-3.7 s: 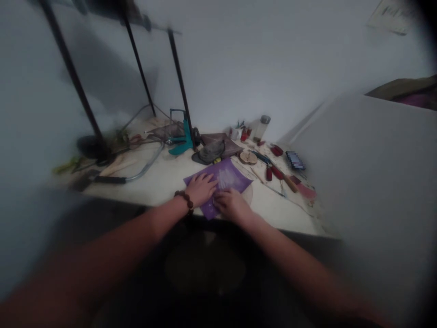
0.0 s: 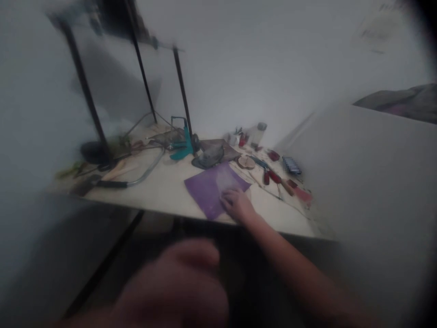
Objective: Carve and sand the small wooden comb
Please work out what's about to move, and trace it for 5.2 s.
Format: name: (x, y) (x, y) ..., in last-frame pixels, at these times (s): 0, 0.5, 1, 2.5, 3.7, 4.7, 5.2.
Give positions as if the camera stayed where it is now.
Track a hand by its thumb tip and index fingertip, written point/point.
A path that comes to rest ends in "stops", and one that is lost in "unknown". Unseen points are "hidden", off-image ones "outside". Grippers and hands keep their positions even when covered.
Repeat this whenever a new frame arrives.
right hand: (221, 199)/(220, 202) (220, 201)/(222, 205) (225, 198)/(227, 203) (224, 200)/(223, 202) (226, 198)/(225, 202) (237, 186)/(240, 194) (232, 196)/(230, 191)

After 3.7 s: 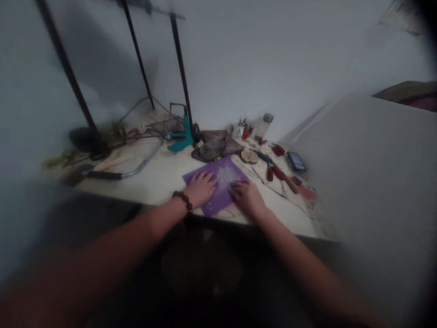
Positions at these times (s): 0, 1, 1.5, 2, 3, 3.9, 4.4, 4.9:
right hand: (227, 195)/(225, 198) (238, 181)/(241, 190) (233, 192)/(231, 187) (230, 192)/(230, 185) (231, 190)/(237, 191) stops

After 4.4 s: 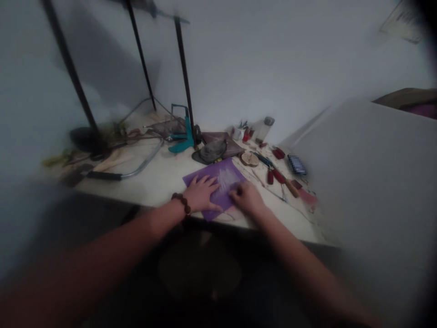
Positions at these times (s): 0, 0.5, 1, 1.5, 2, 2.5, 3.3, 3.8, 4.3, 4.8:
small wooden comb: (233, 190) (234, 188) (238, 182) (236, 184) (233, 188) (229, 191) (229, 191) (231, 190) (237, 185) (238, 185)
right hand: (232, 193)/(237, 194) (230, 192)/(236, 193) (231, 186)/(237, 187) (231, 189)/(236, 190) (232, 190)/(237, 190) (231, 190)/(236, 190) (231, 190)/(236, 190) (233, 190)/(238, 191) (237, 184)/(238, 190) (238, 185)/(240, 183)

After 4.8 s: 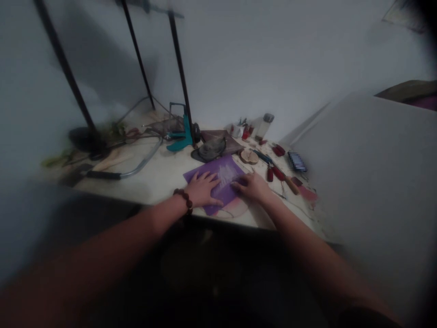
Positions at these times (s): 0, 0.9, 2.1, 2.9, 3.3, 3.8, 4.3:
right hand: (236, 183)/(239, 181) (228, 190)/(227, 184) (231, 188)/(229, 191) (232, 186)/(228, 187) (229, 187)/(227, 188) (228, 188)/(226, 189) (231, 186)/(228, 186)

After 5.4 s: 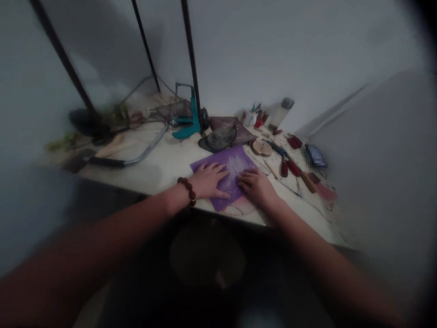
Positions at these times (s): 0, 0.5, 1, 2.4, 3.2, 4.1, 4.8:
small wooden comb: (240, 180) (242, 182) (244, 183) (242, 182) (236, 184) (251, 175) (234, 187)

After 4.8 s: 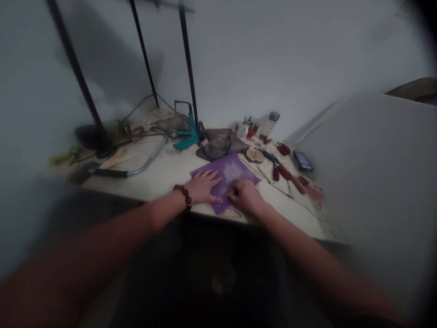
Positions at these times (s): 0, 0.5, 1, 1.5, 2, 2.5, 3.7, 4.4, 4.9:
small wooden comb: (231, 191) (236, 180) (235, 183) (244, 178) (245, 178) (247, 182) (237, 192) (230, 176) (237, 185)
left hand: (224, 203)/(223, 178) (223, 201)/(222, 178) (223, 201)/(223, 178) (223, 202)/(223, 178) (223, 202)/(223, 178) (231, 199)/(229, 174) (238, 181)/(236, 188) (227, 196)/(222, 173) (227, 196)/(222, 174)
right hand: (233, 188)/(238, 188) (238, 183)/(236, 181) (233, 184)/(236, 184) (241, 178)/(243, 181) (242, 179)/(243, 183) (247, 172)/(246, 178) (238, 189)/(239, 195) (229, 175)/(232, 178) (238, 183)/(241, 186)

